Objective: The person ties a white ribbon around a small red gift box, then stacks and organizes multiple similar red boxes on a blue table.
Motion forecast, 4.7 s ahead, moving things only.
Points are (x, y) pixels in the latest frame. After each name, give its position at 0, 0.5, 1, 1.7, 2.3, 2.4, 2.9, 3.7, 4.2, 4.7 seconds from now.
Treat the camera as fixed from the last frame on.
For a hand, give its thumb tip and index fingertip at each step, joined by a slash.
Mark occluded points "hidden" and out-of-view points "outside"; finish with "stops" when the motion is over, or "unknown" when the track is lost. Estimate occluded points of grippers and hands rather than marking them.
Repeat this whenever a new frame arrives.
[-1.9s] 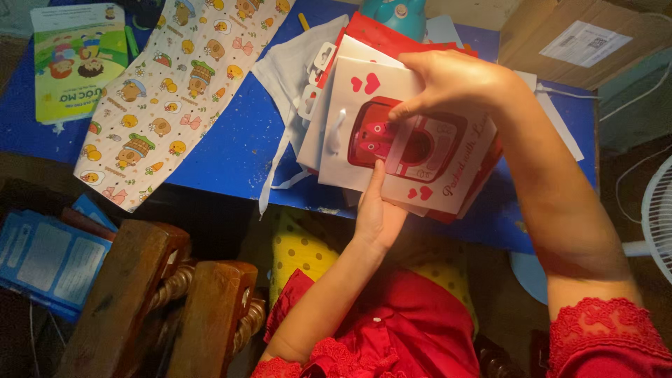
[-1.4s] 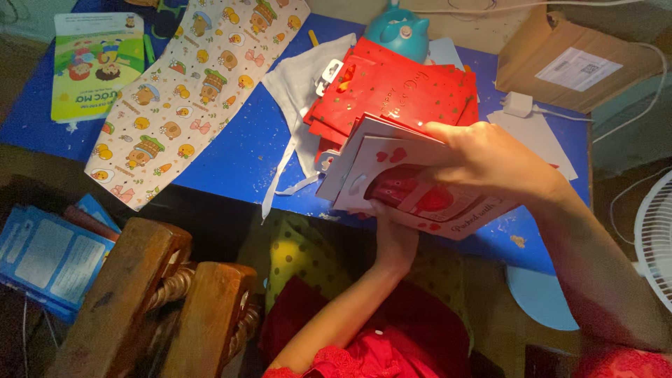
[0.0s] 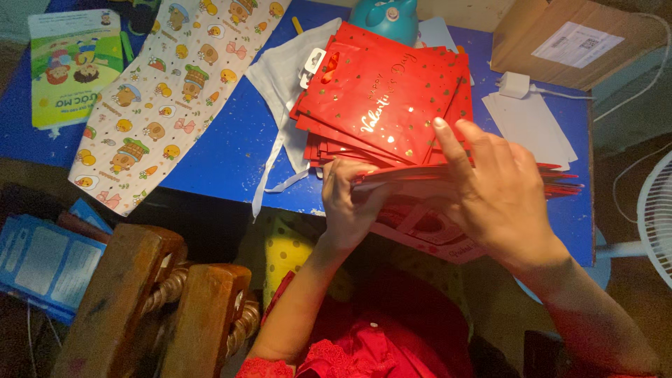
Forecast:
stack of red and white gift bags: (446, 197) (455, 204) (445, 210) (439, 176) (446, 175) (445, 178) (451, 176) (427, 177) (411, 185) (399, 189)
left hand: (395, 181)/(371, 169) (387, 227)/(373, 233) (402, 239)/(351, 219) (388, 176)/(346, 164) (386, 185)/(331, 157) (385, 203)/(327, 152) (392, 191)/(359, 140) (433, 181)/(448, 124) (449, 185)/(454, 135) (436, 184)/(458, 138)
right hand: (453, 200)/(439, 127) (490, 202)/(475, 157) (452, 228)/(443, 208) (445, 166)/(449, 162) (399, 178)/(390, 120) (377, 198)/(372, 137) (381, 198)/(376, 136) (455, 191)/(470, 160) (489, 205)/(525, 172) (494, 207)/(530, 173)

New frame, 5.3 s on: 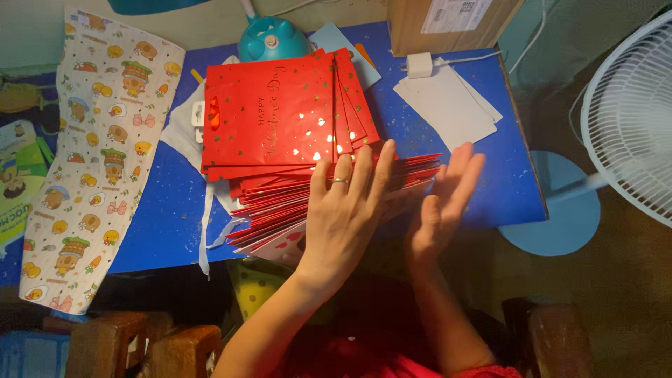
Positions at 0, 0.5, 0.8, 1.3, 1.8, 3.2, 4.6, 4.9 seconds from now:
stack of red and white gift bags: (341, 205) (341, 200) (350, 195) (353, 196) (358, 193) (422, 187) (421, 180) (419, 183)
left hand: (384, 194)/(386, 141) (390, 175)/(394, 134) (379, 185)/(370, 144) (307, 230)/(209, 211) (320, 211)/(262, 179) (311, 214)/(291, 185) (375, 209)/(302, 172) (364, 202)/(323, 163)
right hand: (429, 196)/(474, 154) (407, 233)/(465, 154) (361, 208)/(377, 125) (349, 205)/(359, 162) (366, 202)/(358, 161) (437, 184)/(431, 165) (389, 216)/(383, 140) (433, 185)/(518, 125)

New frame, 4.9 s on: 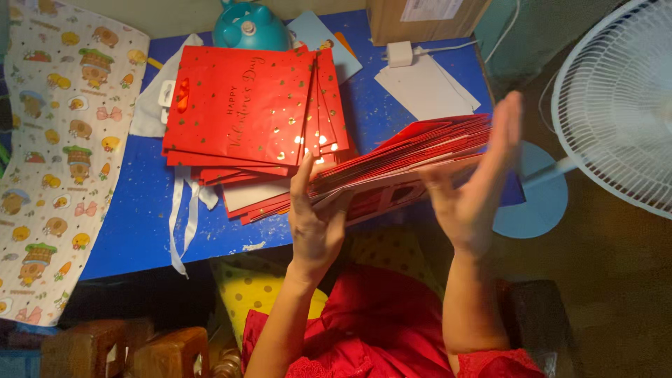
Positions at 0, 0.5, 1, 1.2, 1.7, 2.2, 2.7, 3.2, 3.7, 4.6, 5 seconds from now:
stack of red and white gift bags: (404, 170) (397, 164) (397, 177) (397, 176) (383, 157) (372, 163) (362, 178) (362, 172) (351, 174) stops
left hand: (350, 192)/(308, 153) (350, 195)/(294, 150) (350, 198)/(292, 155) (352, 191)/(297, 165) (318, 229)/(179, 197) (335, 199)/(284, 142) (350, 233)/(257, 170) (346, 238)/(297, 167) (303, 249)/(283, 156) (317, 250)/(275, 162) (310, 249)/(280, 161)
right hand: (418, 171)/(498, 110) (528, 155)/(497, 102) (372, 206)/(380, 131) (393, 183)/(376, 164) (439, 144)/(469, 116) (397, 167)/(407, 141) (386, 220)/(432, 144) (388, 218)/(395, 174) (390, 221)/(399, 178) (388, 202)/(397, 155) (380, 212)/(402, 127)

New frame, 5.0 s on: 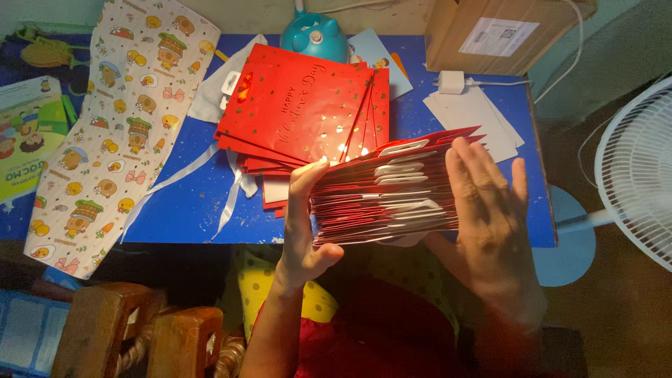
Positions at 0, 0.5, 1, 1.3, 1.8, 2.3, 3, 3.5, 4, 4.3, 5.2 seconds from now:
stack of red and white gift bags: (394, 191) (387, 195) (391, 215) (394, 220) (412, 216) (410, 199) (411, 199) (415, 193) (413, 192) (412, 192) (412, 187)
left hand: (341, 253)/(323, 164) (264, 198)/(313, 141) (318, 304)/(324, 179) (358, 223)/(319, 187) (383, 226)/(348, 185) (378, 200)/(360, 151) (370, 208)/(384, 193) (386, 203)/(391, 184) (371, 193)/(364, 192) (393, 237)/(355, 153) (393, 216)/(351, 159)
right hand: (411, 231)/(449, 153) (429, 221)/(430, 177) (409, 225)/(440, 158) (431, 222)/(438, 192) (477, 220)/(464, 162) (472, 210)/(462, 144) (483, 215)/(469, 147) (436, 223)/(443, 162) (448, 210)/(456, 144) (453, 215)/(459, 146) (435, 222)/(459, 149)

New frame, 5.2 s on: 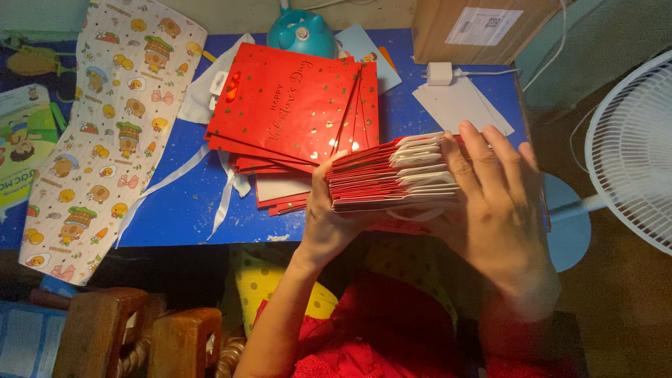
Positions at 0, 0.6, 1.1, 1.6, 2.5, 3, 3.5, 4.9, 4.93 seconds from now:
left hand: (387, 209)/(343, 154) (366, 191)/(339, 162) (370, 192)/(342, 163) (382, 203)/(321, 152) (382, 210)/(331, 166) (360, 203)/(307, 173) (362, 209)/(302, 174) (322, 206)/(325, 181) (330, 207)/(326, 183)
right hand: (428, 213)/(448, 138) (442, 224)/(446, 202) (447, 235)/(445, 220) (424, 230)/(440, 184) (457, 236)/(471, 203) (445, 266)/(440, 247) (439, 250)/(449, 231) (457, 206)/(464, 198) (456, 204)/(464, 198)

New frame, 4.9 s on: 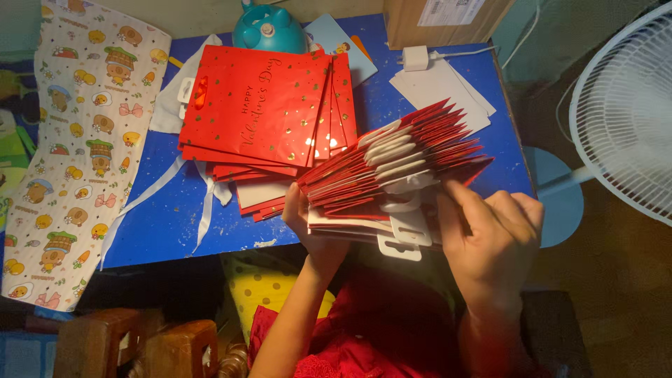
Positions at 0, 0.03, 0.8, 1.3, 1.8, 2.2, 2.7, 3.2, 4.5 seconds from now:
stack of red and white gift bags: (391, 178) (391, 179) (390, 179) (390, 175) (398, 179) (397, 179) (400, 180) (407, 181) (376, 184)
left hand: (308, 205)/(311, 179) (317, 206)/(311, 181) (335, 194)/(321, 176) (337, 192)/(325, 176) (305, 196)/(332, 179) (366, 199)/(313, 193) (365, 194)/(314, 184) (366, 195)/(321, 185) (395, 186)/(404, 175)
right hand: (443, 194)/(449, 185) (442, 191)/(449, 184) (466, 185)/(464, 202) (447, 190)/(450, 185) (472, 190)/(473, 192) (472, 213)/(472, 192) (423, 225)/(448, 183) (582, 216)/(563, 151) (458, 197)/(503, 129)

